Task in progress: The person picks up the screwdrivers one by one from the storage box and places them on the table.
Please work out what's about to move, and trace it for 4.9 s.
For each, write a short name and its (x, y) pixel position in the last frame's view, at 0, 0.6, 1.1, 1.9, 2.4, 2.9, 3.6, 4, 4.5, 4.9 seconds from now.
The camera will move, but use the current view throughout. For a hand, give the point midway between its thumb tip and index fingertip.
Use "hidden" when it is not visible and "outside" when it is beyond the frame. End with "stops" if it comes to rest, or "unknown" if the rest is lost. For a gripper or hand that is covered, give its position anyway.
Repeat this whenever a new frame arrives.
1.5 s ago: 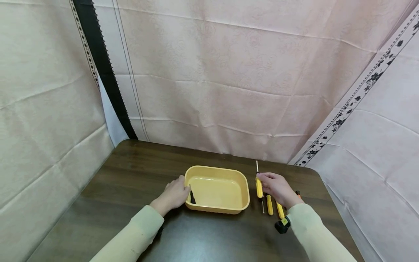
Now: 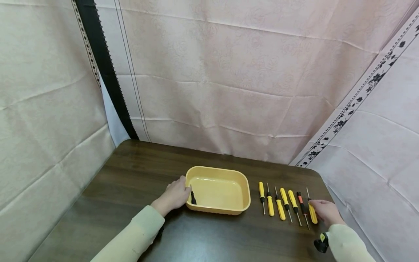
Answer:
black-handled screwdriver: (192, 196) (192, 196) (192, 196) (192, 196) (192, 196) (192, 196) (192, 196) (192, 197) (209, 195) (214, 195)
right hand: (309, 202) (309, 205) (309, 207) (299, 186) (259, 175) (216, 190) (198, 200) (196, 200) (209, 199) (213, 199)

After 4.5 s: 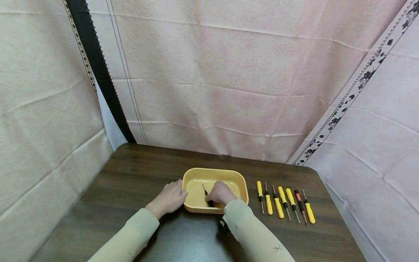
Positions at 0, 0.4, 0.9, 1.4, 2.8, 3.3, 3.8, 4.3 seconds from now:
black-handled screwdriver: (208, 196) (213, 196) (213, 195) (213, 195) (287, 206) (312, 231) (316, 240) hidden
right hand: (207, 200) (212, 200) (211, 199) (212, 199) (286, 207) (310, 230) (316, 241) unknown

